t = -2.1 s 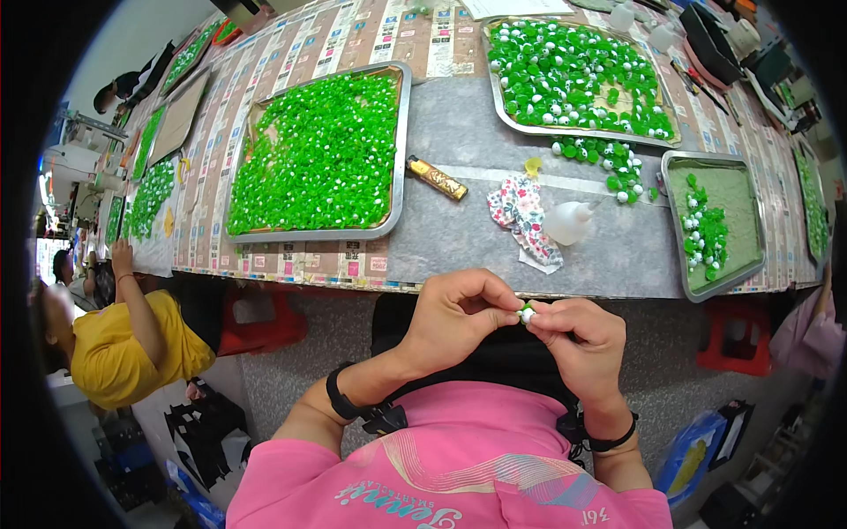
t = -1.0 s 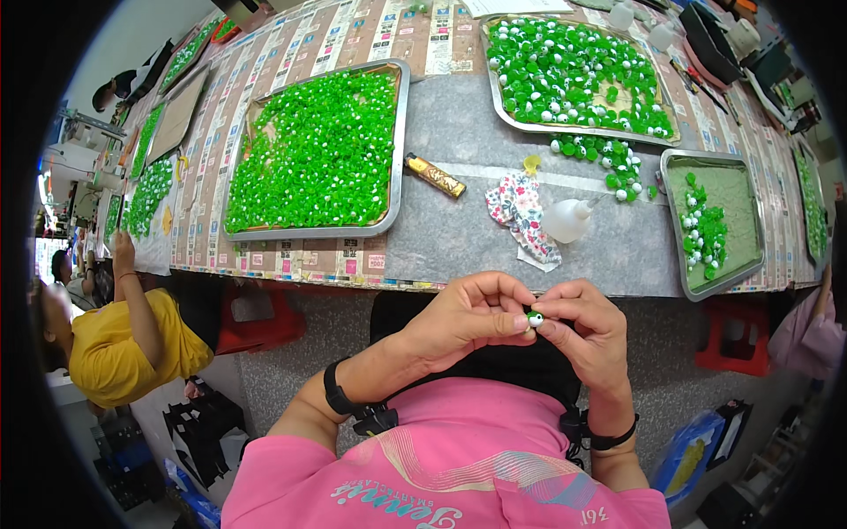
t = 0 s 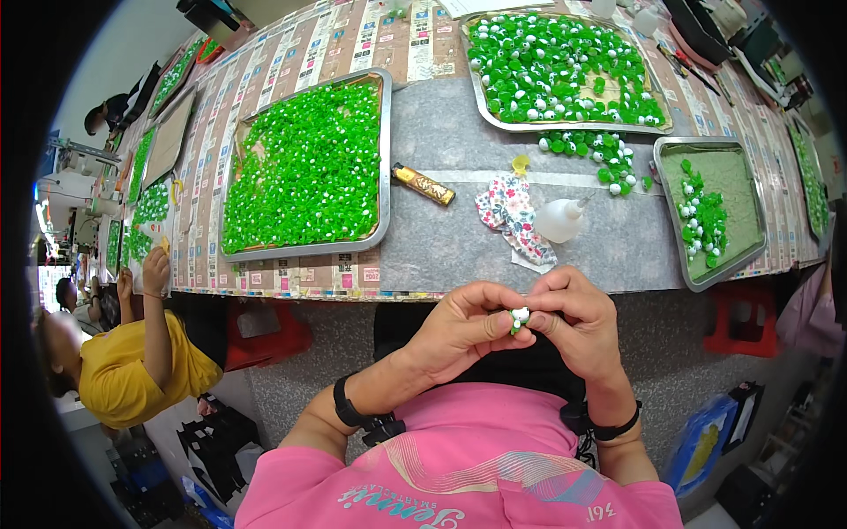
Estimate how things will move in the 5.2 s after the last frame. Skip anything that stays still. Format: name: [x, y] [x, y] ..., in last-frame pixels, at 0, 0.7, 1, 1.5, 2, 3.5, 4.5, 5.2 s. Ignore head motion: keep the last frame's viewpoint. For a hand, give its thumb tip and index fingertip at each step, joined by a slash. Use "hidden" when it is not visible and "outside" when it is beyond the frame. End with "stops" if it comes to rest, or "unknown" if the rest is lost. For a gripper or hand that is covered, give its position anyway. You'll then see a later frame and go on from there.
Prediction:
translucent plastic glue bottle: [560, 220] [560, 220] [560, 220] [560, 220] [560, 220] [560, 220] [561, 225] [589, 309]
small green and white figurine: [519, 317] [522, 322] [516, 324] [517, 320] [663, 252] hidden hidden hidden
small green figurine body: hidden hidden hidden hidden hidden hidden [442, 250] [480, 276]
left hand: [505, 317]/[516, 302] [517, 329]/[521, 307] [516, 333]/[518, 311] [518, 336]/[516, 310] [512, 320]/[518, 294] [330, 196]/[321, 191] [431, 254]/[446, 238] [466, 264]/[483, 258]
right hand: [529, 321]/[525, 300] [531, 330]/[520, 302] [530, 329]/[520, 300] [529, 334]/[528, 319] [667, 269]/[670, 266] [615, 273]/[616, 257] [551, 239]/[568, 201] [562, 324]/[594, 289]

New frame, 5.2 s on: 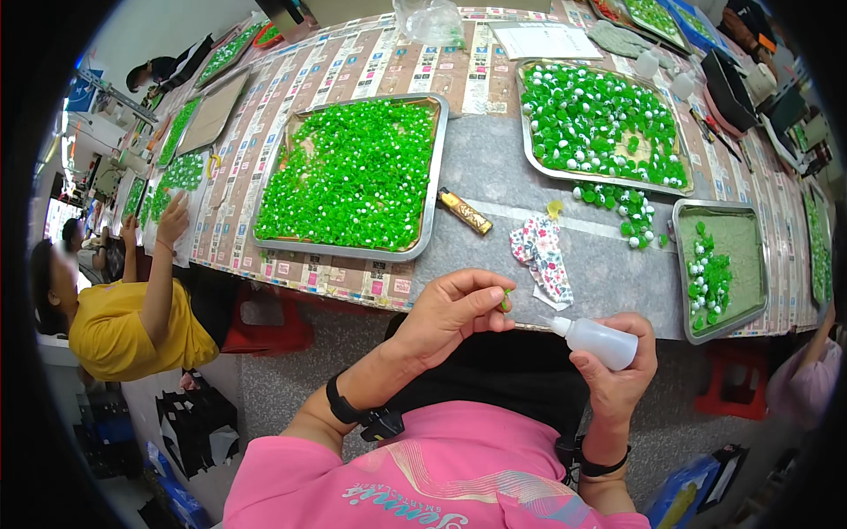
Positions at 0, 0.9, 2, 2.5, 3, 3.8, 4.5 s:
translucent plastic glue bottle: [600, 343] hidden [598, 344] [591, 341] [596, 339] [597, 288] [583, 258]
left hand: [494, 290]/[509, 287] [501, 292]/[510, 304] [502, 308]/[508, 297] [503, 310]/[508, 299] [504, 304]/[510, 300] [495, 306]/[500, 298] [490, 306]/[496, 297]

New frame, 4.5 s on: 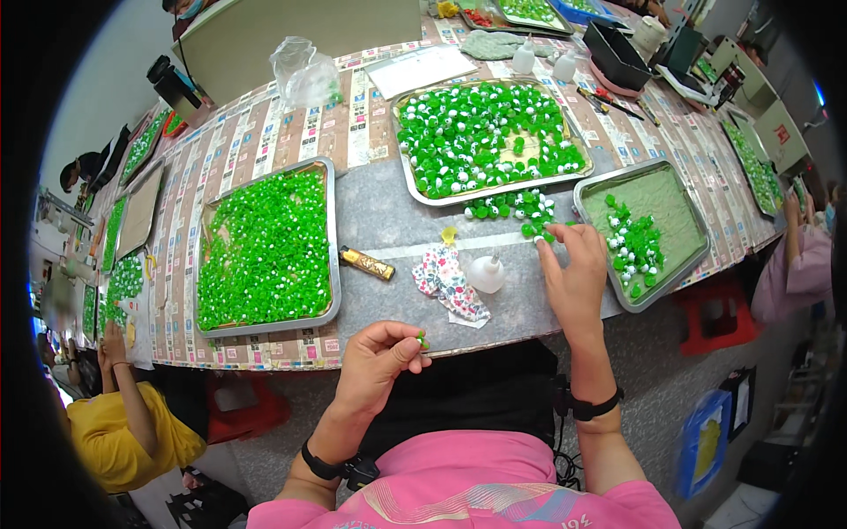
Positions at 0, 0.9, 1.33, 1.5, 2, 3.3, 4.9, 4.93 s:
small green figurine body: [422, 341] [455, 353] [459, 353] [460, 354] [464, 353] [469, 354] [445, 345] [443, 345]
green and white figurine head: [540, 239] [465, 356] [463, 357] [462, 358] [465, 358] [471, 355] [450, 338] [448, 338]
left hand: [414, 342]/[417, 333] [444, 354]/[450, 345] [450, 357]/[455, 351] [450, 359]/[455, 354] [459, 360]/[458, 357] [460, 357]/[465, 350] [453, 337]/[460, 326] [452, 336]/[459, 326]
right hand: [545, 248]/[555, 231] [473, 364]/[469, 344] [474, 363]/[471, 348] [475, 365]/[471, 352] [473, 366]/[476, 352] [481, 357]/[488, 340] [454, 340]/[451, 327] [453, 339]/[451, 326]

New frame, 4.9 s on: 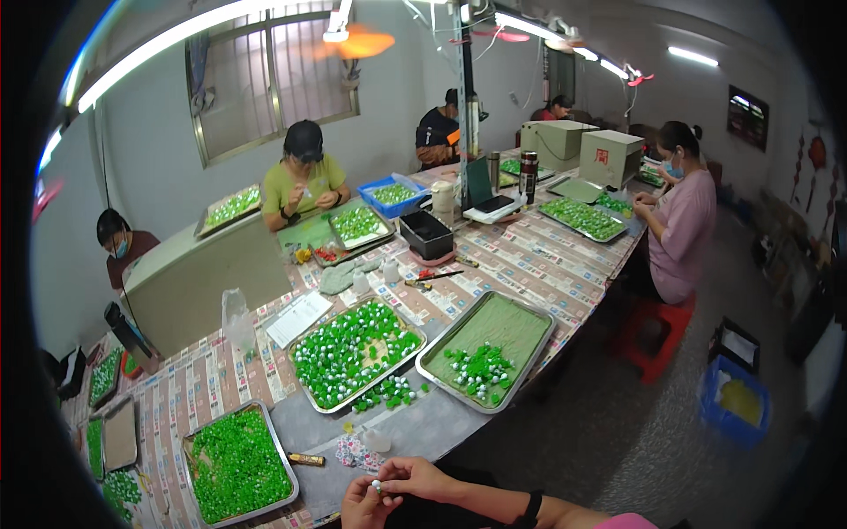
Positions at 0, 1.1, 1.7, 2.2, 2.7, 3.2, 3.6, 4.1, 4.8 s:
small green figurine body: [377, 492] [380, 490] [391, 501] [396, 502] hidden hidden hidden hidden hidden
green and white figurine head: [376, 485] [378, 483] [390, 493] [396, 496] hidden hidden hidden hidden hidden
left hand: [377, 483]/[380, 476] [377, 481]/[381, 474] [384, 492]/[389, 486] [388, 495]/[392, 489] [300, 484]/[300, 474] [251, 484]/[244, 474] [248, 469]/[246, 461] [250, 478]/[245, 469] [312, 474]/[309, 466]
right hand: [383, 487]/[380, 480] [382, 483]/[378, 477] [400, 495]/[395, 487] [402, 496]/[396, 488] [460, 414]/[461, 405] [475, 379]/[473, 368] [419, 454]/[413, 446] [403, 461]/[395, 436] [383, 462]/[380, 438]

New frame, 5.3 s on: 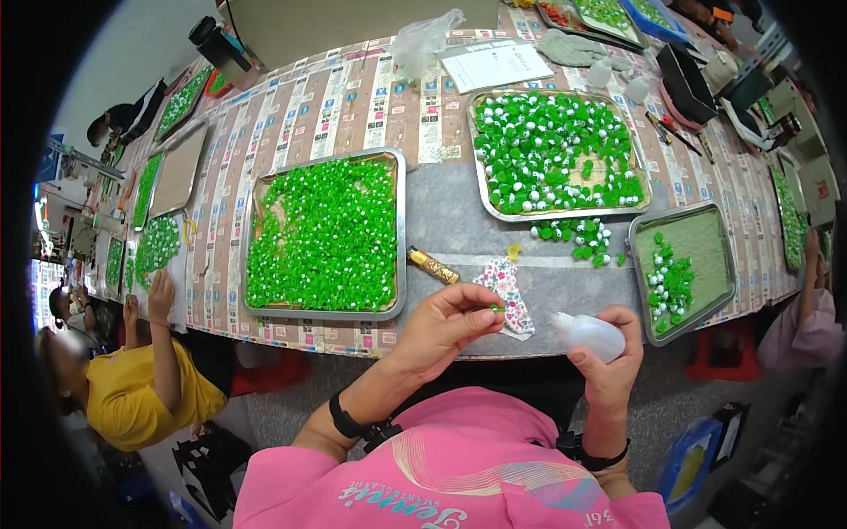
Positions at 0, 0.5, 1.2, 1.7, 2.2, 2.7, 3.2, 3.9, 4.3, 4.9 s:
translucent plastic glue bottle: [592, 336] [592, 341] [586, 341] [584, 342] [587, 343] [585, 344] [583, 345] [581, 343] [578, 344] [538, 284]
left hand: [488, 314]/[494, 297] [492, 313]/[500, 307] [489, 314]/[497, 309] [488, 315]/[498, 310] [490, 316]/[500, 312] [494, 323]/[499, 310] [494, 325]/[498, 312] [495, 321]/[500, 312] [495, 324]/[501, 314] [478, 320]/[481, 309]
right hand: [567, 353]/[600, 319] [570, 357]/[594, 329] [572, 352]/[589, 328] [572, 351]/[588, 330] [574, 352]/[589, 330] [574, 354]/[588, 333] [571, 354]/[587, 332] [569, 353]/[586, 331] [565, 353]/[584, 332] [530, 300]/[543, 276]

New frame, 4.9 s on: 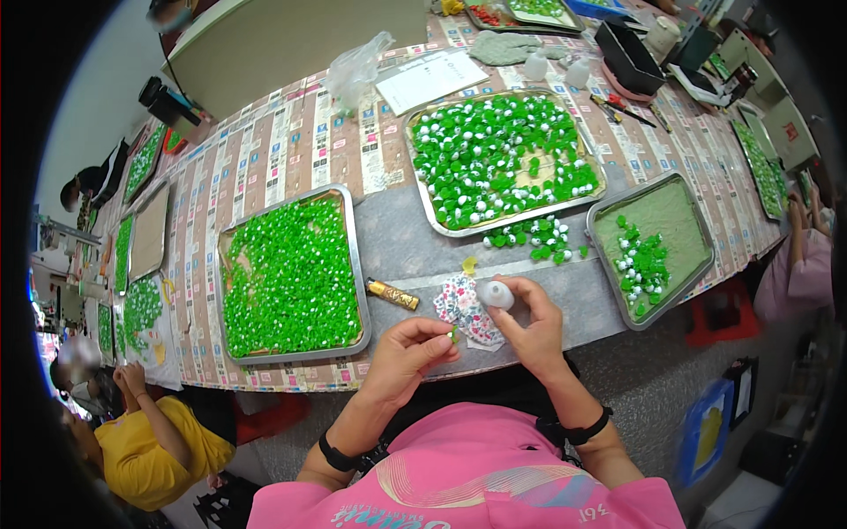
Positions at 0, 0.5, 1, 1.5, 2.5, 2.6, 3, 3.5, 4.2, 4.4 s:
small green figurine body: [451, 336] [456, 338] [457, 338] [486, 353] [493, 359] [496, 358] [494, 359] [498, 356] [492, 366] [490, 364]
green and white figurine head: hidden hidden [541, 267] [511, 354] [499, 360] [500, 362] [497, 362] [500, 360] [496, 358] [491, 354]
left hand: [443, 340]/[445, 329] [445, 342]/[449, 331] [449, 340]/[452, 331] [476, 357]/[480, 346] [484, 368]/[488, 356] [486, 369]/[488, 359] [486, 369]/[486, 360] [486, 361]/[488, 353] [483, 362]/[493, 346] [484, 360]/[497, 340]
right hand: [494, 310]/[503, 285] [545, 264]/[537, 250] [542, 272]/[542, 258] [514, 364]/[512, 347] [507, 369]/[507, 358] [507, 371]/[508, 361] [507, 369]/[506, 363] [507, 367]/[507, 355] [503, 361]/[501, 347] [503, 355]/[504, 340]

